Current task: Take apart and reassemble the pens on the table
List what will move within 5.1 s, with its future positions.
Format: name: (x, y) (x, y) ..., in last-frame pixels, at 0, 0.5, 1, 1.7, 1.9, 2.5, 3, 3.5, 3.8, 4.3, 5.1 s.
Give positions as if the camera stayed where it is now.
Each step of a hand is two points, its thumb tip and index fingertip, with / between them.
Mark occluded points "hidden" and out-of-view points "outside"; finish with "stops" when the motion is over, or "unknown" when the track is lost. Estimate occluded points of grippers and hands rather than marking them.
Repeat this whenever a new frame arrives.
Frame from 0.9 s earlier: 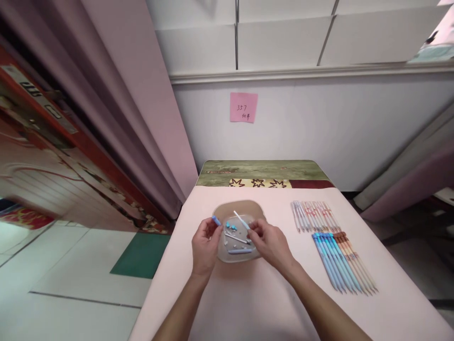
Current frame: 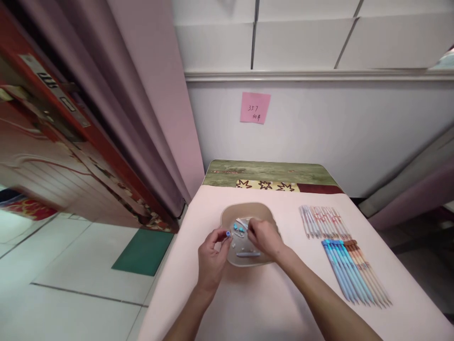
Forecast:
blue pen upper barrel: (228, 234) (242, 234) (241, 233) (240, 233) (223, 222) (218, 226) (220, 229) (220, 227) (244, 236) (242, 237) (246, 240)
white pen refill: (254, 231) (259, 217) (259, 219) (263, 219) (263, 218) hidden hidden (254, 237) stops
left hand: (232, 238)/(231, 232) (244, 238)/(244, 231) (242, 239)/(244, 232) (242, 237)/(243, 230) (229, 226)/(226, 220) (218, 228)/(220, 221) (219, 230)/(220, 223) (221, 229)/(221, 222) (243, 236)/(242, 231) (241, 236)/(245, 233) (244, 239)/(246, 236)
right hand: (250, 231)/(248, 229) (253, 225)/(253, 223) (254, 226)/(253, 224) (260, 224)/(259, 222) (261, 223)/(260, 225) (246, 240)/(245, 240) (238, 248)/(236, 245) (262, 222)/(257, 218) (259, 232)/(258, 230) (260, 238)/(259, 235) (254, 245)/(250, 241)

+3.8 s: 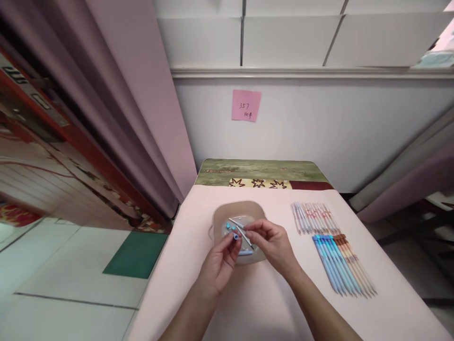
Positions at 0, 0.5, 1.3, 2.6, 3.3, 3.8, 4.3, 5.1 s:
blue pen upper barrel: (235, 236) (232, 237) (236, 240) (204, 237) (207, 235) (209, 234) (226, 230) (232, 236)
left hand: (234, 237)/(233, 231) (231, 236)/(235, 233) (235, 239)/(237, 236) (202, 237)/(204, 232) (206, 235)/(208, 231) (211, 235)/(211, 232) (233, 234)/(229, 230) (230, 235)/(231, 234)
right hand: (248, 232)/(247, 230) (249, 238)/(247, 235) (243, 245)/(239, 242) (233, 242)/(229, 242) (234, 244)/(233, 241) (235, 233)/(234, 232) (249, 224)/(252, 223) (239, 238)/(240, 236)

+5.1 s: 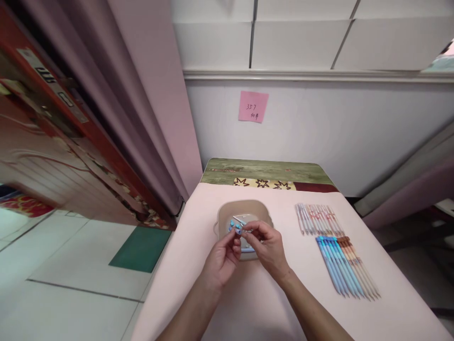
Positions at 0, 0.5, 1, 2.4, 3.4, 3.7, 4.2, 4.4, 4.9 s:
blue pen upper barrel: (237, 231) (237, 232) (233, 231) (212, 226) (232, 233) (231, 237) (218, 232) (213, 231) (210, 229)
pale teal pen lower barrel: hidden hidden hidden (250, 221) (274, 256) (287, 260) (259, 232) (248, 233) (249, 235)
blue pen lower barrel: (247, 250) (247, 250) (247, 250) (247, 250) (247, 250) (247, 250) (247, 250) (247, 250) (237, 247)
white pen refill: (239, 220) (239, 220) (239, 220) (239, 220) (248, 241) (253, 244) (242, 232) (236, 233) (234, 238)
left hand: (235, 230)/(236, 229) (235, 231)/(236, 230) (238, 232)/(236, 232) (213, 227)/(214, 224) (241, 235)/(238, 234) (235, 240)/(235, 238) (220, 234)/(221, 231) (215, 233)/(216, 231) (213, 232)/(214, 229)
right hand: (245, 232)/(246, 231) (245, 235)/(242, 230) (244, 237)/(245, 237) (252, 224)/(251, 225) (272, 258)/(268, 252) (286, 265)/(282, 258) (257, 232)/(255, 229) (250, 232)/(249, 230) (243, 248)/(242, 247)

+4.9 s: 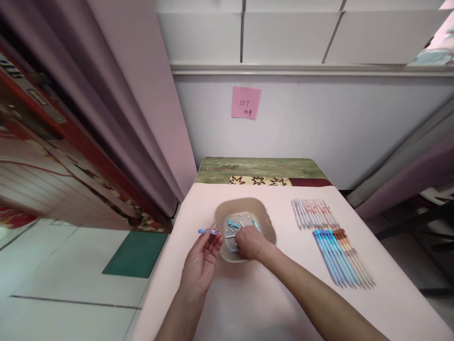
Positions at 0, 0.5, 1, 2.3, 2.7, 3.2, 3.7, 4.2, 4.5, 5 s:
blue pen upper barrel: (207, 231) (209, 227) (210, 229) (214, 227) (213, 226) (214, 225) (217, 223) (234, 221) stops
blue pen lower barrel: (236, 250) (259, 205) hidden (271, 225) (269, 223) (269, 226) (258, 230) (268, 230) (267, 234) (265, 236)
white pen refill: (246, 232) (246, 232) (243, 228) (230, 221) (233, 219) (234, 218) (233, 218) (249, 220) (246, 225) hidden
left hand: (210, 234)/(211, 231) (210, 230)/(212, 227) (213, 232)/(215, 228) (226, 220)/(225, 220) (226, 217)/(225, 217) (227, 216)/(225, 217) (231, 216)/(228, 217) (234, 223)/(236, 220) (235, 222)/(237, 220) (240, 223)/(240, 222)
right hand: (242, 248)/(241, 247) (260, 212)/(256, 210) (247, 230)/(247, 225) (275, 221)/(273, 224) (270, 226)/(276, 223) (269, 228)/(273, 226) (257, 232)/(259, 228) (267, 232)/(266, 230) (266, 236)/(265, 235) (264, 237)/(264, 235)

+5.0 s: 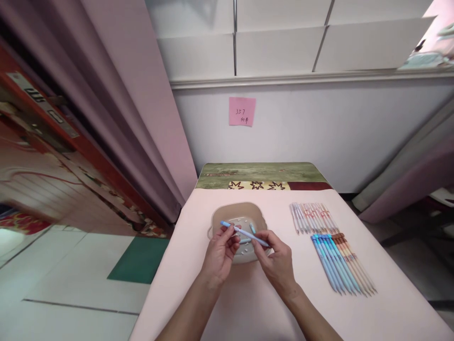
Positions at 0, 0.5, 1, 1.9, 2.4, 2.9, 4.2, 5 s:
blue pen upper barrel: (228, 224) (229, 225) (231, 225) (228, 223) (228, 230) (222, 258) (252, 237) (257, 242)
blue pen lower barrel: (257, 240) (257, 239) (258, 240) (254, 242) (249, 249) (239, 274) (264, 253) (267, 259)
left hand: (233, 228)/(233, 226) (236, 228)/(235, 227) (238, 229)/(236, 227) (237, 227)/(234, 225) (237, 234)/(234, 231) (234, 264)/(231, 258) (247, 222)/(246, 221) (259, 235)/(255, 233)
right hand: (255, 241)/(255, 239) (256, 243)/(257, 238) (256, 243)/(256, 238) (253, 245)/(254, 244) (249, 250)/(250, 252) (243, 276)/(239, 287) (266, 263)/(261, 265) (266, 267)/(265, 269)

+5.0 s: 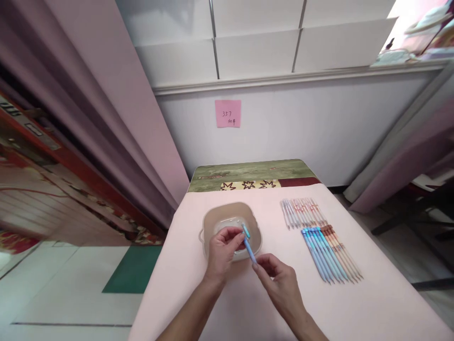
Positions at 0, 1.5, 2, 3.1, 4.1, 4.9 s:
blue pen upper barrel: (246, 242) (299, 236) stops
pale teal pen lower barrel: (235, 240) (235, 240) (235, 240) hidden (236, 240) (215, 225)
blue pen lower barrel: (253, 257) (302, 257) stops
small turquoise pen clicker: (225, 232) (225, 232) (225, 232) (228, 237) (257, 227) hidden
left hand: (245, 234)/(242, 232) (250, 278)/(249, 281) (211, 250)/(210, 252) (227, 243)/(227, 232) (232, 240)/(236, 242) (219, 226)/(219, 225)
right hand: (254, 265)/(254, 267) (309, 252)/(312, 258) (259, 228)/(257, 228) (229, 233)/(227, 235) (258, 227)/(259, 228) (249, 231)/(245, 230)

